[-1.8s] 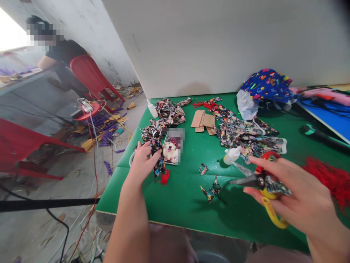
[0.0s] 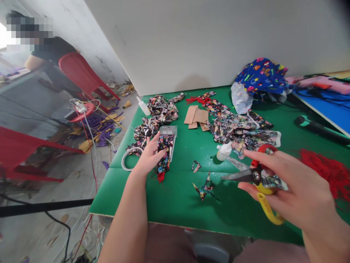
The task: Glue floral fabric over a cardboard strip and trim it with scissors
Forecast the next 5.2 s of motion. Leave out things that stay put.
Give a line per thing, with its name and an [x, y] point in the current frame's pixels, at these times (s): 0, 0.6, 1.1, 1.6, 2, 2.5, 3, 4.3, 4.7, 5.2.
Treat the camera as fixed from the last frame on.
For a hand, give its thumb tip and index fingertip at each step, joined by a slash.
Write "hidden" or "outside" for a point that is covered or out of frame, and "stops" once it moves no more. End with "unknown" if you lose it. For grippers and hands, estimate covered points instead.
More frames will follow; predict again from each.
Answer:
red and yellow handled scissors: [258, 178] [264, 175] [287, 182] [320, 193] [243, 176] [236, 177] [232, 178] [228, 180] [228, 179] [228, 176]
floral fabric-covered strip with red tassel: [163, 152] [154, 153] [165, 158] [178, 152] [165, 165] [175, 168] [177, 167] [177, 165] [177, 167] [178, 164]
left hand: [167, 150]/[169, 151] [158, 145]/[162, 144] [162, 150]/[163, 147] [175, 148]/[173, 140] [156, 162]/[147, 147] [168, 167]/[161, 149] [171, 162]/[168, 148] [171, 159]/[167, 146] stops

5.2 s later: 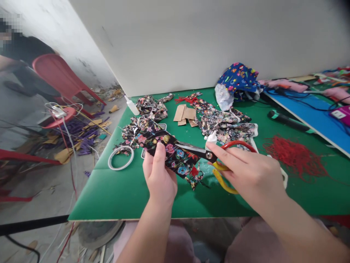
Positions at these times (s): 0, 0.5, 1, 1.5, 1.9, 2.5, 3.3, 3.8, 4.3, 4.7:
red and yellow handled scissors: [213, 158] [220, 150] [245, 142] [225, 149] [219, 150] [213, 155] [213, 155] [213, 153] [213, 151] [231, 144]
floral fabric-covered strip with red tassel: [167, 148] [109, 146] [160, 141] [165, 144] [163, 145] [166, 146] [167, 146] [167, 146] [168, 146] [169, 145]
left hand: [161, 143]/[156, 132] [98, 145]/[110, 138] [177, 144]/[170, 134] [181, 149]/[175, 138] [172, 146]/[173, 141] [178, 153]/[177, 152] [180, 152]/[180, 149] [181, 150]/[179, 148] stops
right hand: [224, 157]/[209, 145] [213, 157]/[209, 138] [238, 156]/[233, 132] [229, 158]/[222, 137] [220, 168]/[221, 135] [223, 164]/[217, 146] [227, 164]/[217, 145] [226, 162]/[216, 145] [227, 159]/[216, 143] [227, 154]/[231, 134]

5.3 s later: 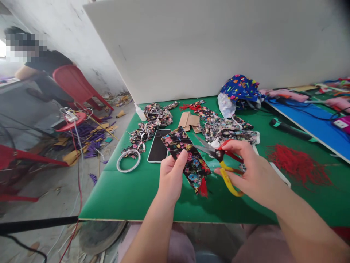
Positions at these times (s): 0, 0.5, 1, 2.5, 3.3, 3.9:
red and yellow handled scissors: [221, 157] [213, 162] [214, 161] [252, 149] [265, 151] [243, 162]
floral fabric-covered strip with red tassel: [186, 157] [177, 151] [182, 152] [194, 161] [197, 173] [194, 174]
left hand: [185, 151]/[191, 152] [177, 152]/[178, 149] [184, 153]/[182, 149] [199, 160]/[202, 160] [210, 170]/[204, 165] [208, 170]/[202, 166]
right hand: [219, 169]/[221, 150] [218, 171]/[216, 153] [218, 167]/[215, 153] [232, 155]/[244, 140] [242, 159]/[247, 139] [235, 167]/[235, 145]

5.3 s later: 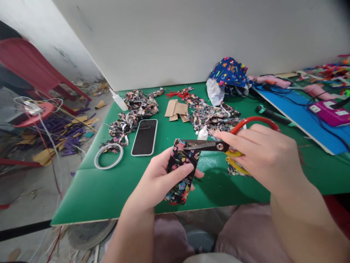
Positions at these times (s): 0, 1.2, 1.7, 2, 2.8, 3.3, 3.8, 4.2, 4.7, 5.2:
red and yellow handled scissors: [224, 148] [221, 144] [218, 148] [217, 148] [215, 148] [215, 147] [237, 140] [229, 146] [218, 148] [215, 148]
floral fabric-covered strip with red tassel: [182, 172] [180, 166] [180, 167] [180, 168] [180, 169] [179, 169] [180, 164] [190, 167] [190, 169] [188, 170]
left hand: [198, 162]/[195, 153] [195, 162]/[191, 160] [193, 159]/[189, 154] [194, 161]/[191, 153] [193, 162]/[193, 153] [194, 162]/[192, 154] [190, 148]/[189, 155] [199, 153]/[199, 157] [200, 157]/[201, 156] [197, 156]/[200, 156]
right hand: [230, 145]/[217, 133] [213, 150]/[214, 134] [212, 154]/[212, 136] [212, 153]/[210, 137] [216, 151]/[209, 136] [220, 147]/[211, 139] [210, 155]/[221, 133] [217, 158]/[216, 135] [216, 152]/[209, 136] [215, 152]/[209, 138]

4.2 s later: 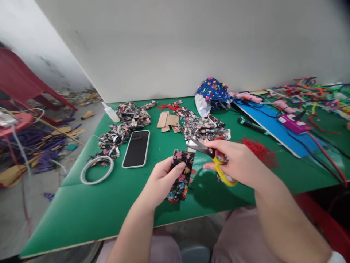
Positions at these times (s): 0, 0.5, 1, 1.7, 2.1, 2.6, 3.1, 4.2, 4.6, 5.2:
red and yellow handled scissors: [213, 155] [205, 156] [203, 157] [203, 157] [203, 158] [204, 158] [209, 153] [205, 157] stops
floral fabric-covered strip with red tassel: [180, 175] [180, 178] [178, 179] [178, 180] [178, 180] [178, 181] [179, 180] [176, 180] stops
right hand: [204, 166]/[203, 146] [204, 160]/[197, 146] [203, 160]/[197, 148] [201, 162]/[198, 150] [201, 162]/[200, 151] [202, 161]/[202, 152] [200, 159]/[203, 146] [209, 156]/[198, 146] [210, 154]/[199, 148] [209, 152]/[200, 148]

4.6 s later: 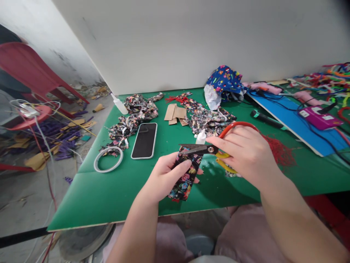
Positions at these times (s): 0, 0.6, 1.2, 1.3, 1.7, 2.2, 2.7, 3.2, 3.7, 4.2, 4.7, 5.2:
red and yellow handled scissors: [215, 150] [214, 150] [220, 145] [218, 147] [214, 156] [211, 155] [205, 157] [227, 140] [244, 136] [240, 131] [228, 147] [251, 144]
floral fabric-covered strip with red tassel: [185, 173] [185, 173] [179, 161] [179, 163] [179, 158] [177, 156] [174, 157] [196, 147] [221, 155] [201, 144] [215, 174] [197, 175]
left hand: [194, 160]/[197, 161] [192, 158]/[197, 160] [181, 150]/[184, 143] [175, 149]/[183, 148] [177, 155]/[185, 151] [174, 154]/[181, 149] [168, 145]/[168, 144] [177, 140]/[174, 135] [209, 149]/[204, 139] [186, 143]/[181, 140] [219, 163]/[217, 161] [207, 163]/[205, 162]
right hand: [222, 148]/[210, 140] [221, 145]/[211, 141] [214, 148]/[214, 137] [213, 151]/[213, 140] [213, 160]/[208, 153] [205, 161]/[206, 154] [189, 175]/[194, 155] [209, 150]/[216, 137] [229, 148]/[229, 137] [223, 137]/[227, 131] [214, 158]/[215, 146] [231, 163]/[234, 127]

